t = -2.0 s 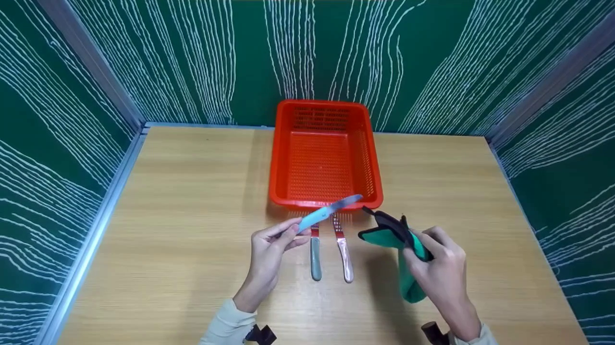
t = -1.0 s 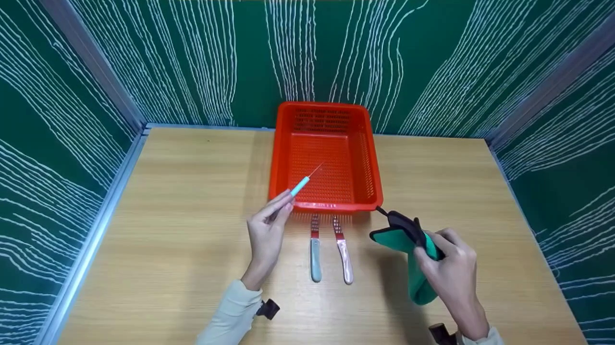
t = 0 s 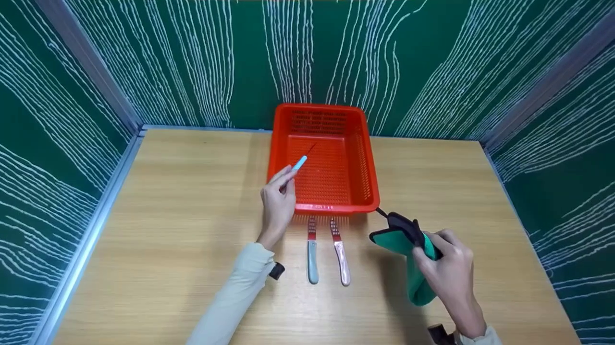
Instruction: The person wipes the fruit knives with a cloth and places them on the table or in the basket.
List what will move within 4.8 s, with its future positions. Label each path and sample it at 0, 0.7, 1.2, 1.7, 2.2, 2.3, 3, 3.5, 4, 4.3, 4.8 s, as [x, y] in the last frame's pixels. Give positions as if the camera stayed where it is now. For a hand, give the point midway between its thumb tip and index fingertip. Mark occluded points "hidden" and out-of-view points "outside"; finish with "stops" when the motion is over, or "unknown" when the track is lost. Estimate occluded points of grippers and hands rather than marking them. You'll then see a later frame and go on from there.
light blue handled fruit knife: [303, 160] [300, 156] [301, 152] [295, 158] [294, 163] [295, 163] [295, 170] stops
left hand: [307, 173] [313, 171] [317, 180] [317, 190] [318, 193] [318, 194] [324, 169] [320, 170] [316, 207] [321, 229] [327, 244]
right hand: [433, 239] [434, 237] [433, 236] [434, 235] [436, 237] [437, 237] [441, 237] stops

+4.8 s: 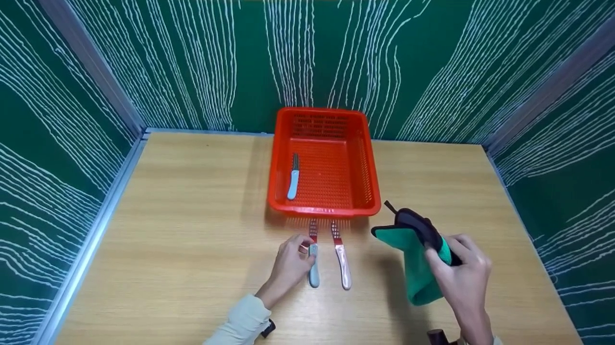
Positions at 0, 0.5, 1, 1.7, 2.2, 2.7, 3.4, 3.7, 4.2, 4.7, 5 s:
gray-green handled fruit knife: [313, 253] [314, 253] [313, 250] [306, 248] [303, 249] [302, 247] [318, 243] [323, 242] [331, 242] stops
green cloth with black trim: [416, 251] [414, 253] [411, 254] [411, 256] [412, 257] [410, 256] [410, 253] [412, 251] [409, 240] [378, 241] [366, 234]
left hand: [328, 247] [330, 254] [325, 253] [306, 258] [303, 258] [304, 254] [316, 245] [321, 243] [326, 243] [330, 240] [329, 238]
right hand: [444, 238] [441, 243] [437, 243] [438, 243] [437, 245] [436, 243] [437, 242] [439, 239] [435, 233] [400, 233] [373, 237]

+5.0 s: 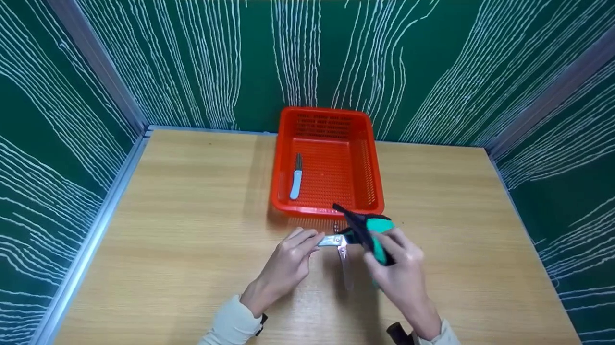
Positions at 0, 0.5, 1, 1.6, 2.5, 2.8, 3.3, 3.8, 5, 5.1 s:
green cloth with black trim: [371, 235] [365, 237] [386, 252] [402, 241] [365, 233] [368, 237] [386, 251] [395, 249] [371, 235] [375, 232]
right hand: [378, 238] [360, 250] [394, 243] [428, 235] [356, 247] [366, 246] [396, 243] [412, 239] [384, 232] [371, 237]

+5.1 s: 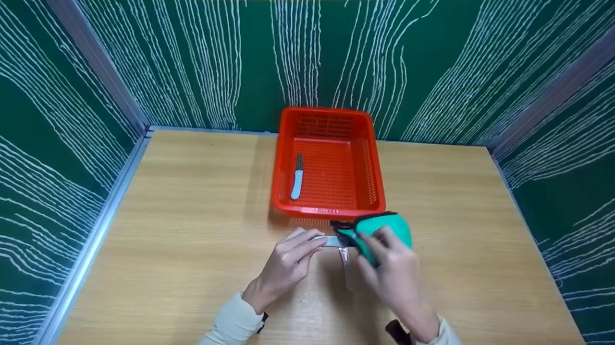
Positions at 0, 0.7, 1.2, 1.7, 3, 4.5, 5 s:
green cloth with black trim: [376, 233] [369, 251] [395, 253] [398, 238] [369, 240] [403, 254] [405, 252]
left hand: [337, 242] [326, 240] [324, 239] [331, 238] [333, 245] [324, 240] [327, 244]
right hand: [372, 238] [379, 251] [417, 242] [425, 230] [367, 250] [422, 246] [424, 244]

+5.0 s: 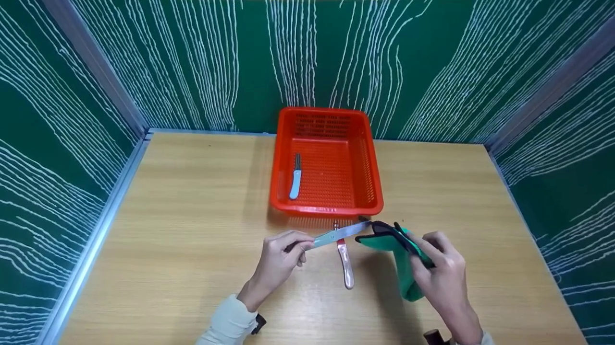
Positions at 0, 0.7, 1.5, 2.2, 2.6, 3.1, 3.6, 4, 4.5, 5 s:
green cloth with black trim: [403, 249] [414, 242] [369, 235] [369, 234] [390, 247] [412, 238] [379, 241] [365, 232] [366, 230] [390, 247]
right hand: [422, 240] [442, 230] [361, 238] [371, 241] [404, 234] [440, 229] [400, 231] [360, 245] [366, 243] [403, 234]

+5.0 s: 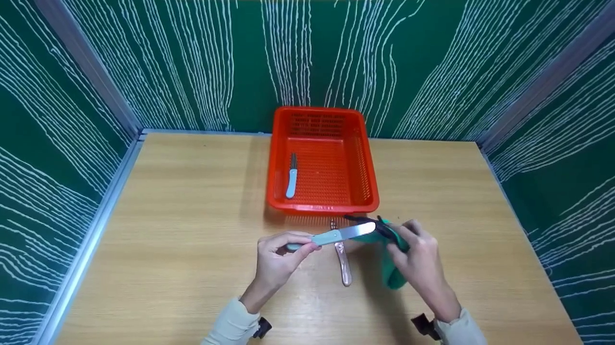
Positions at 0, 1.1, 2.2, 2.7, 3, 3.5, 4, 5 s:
gray-green handled fruit knife: [332, 237] [334, 233] [328, 237] [324, 234] [329, 237] [334, 237] [330, 242] [325, 222]
green cloth with black trim: [387, 242] [381, 231] [380, 237] [403, 239] [399, 233] [377, 232] [364, 230] [399, 252]
right hand: [400, 230] [407, 220] [390, 229] [426, 225] [429, 221] [396, 225] [359, 244] [412, 241]

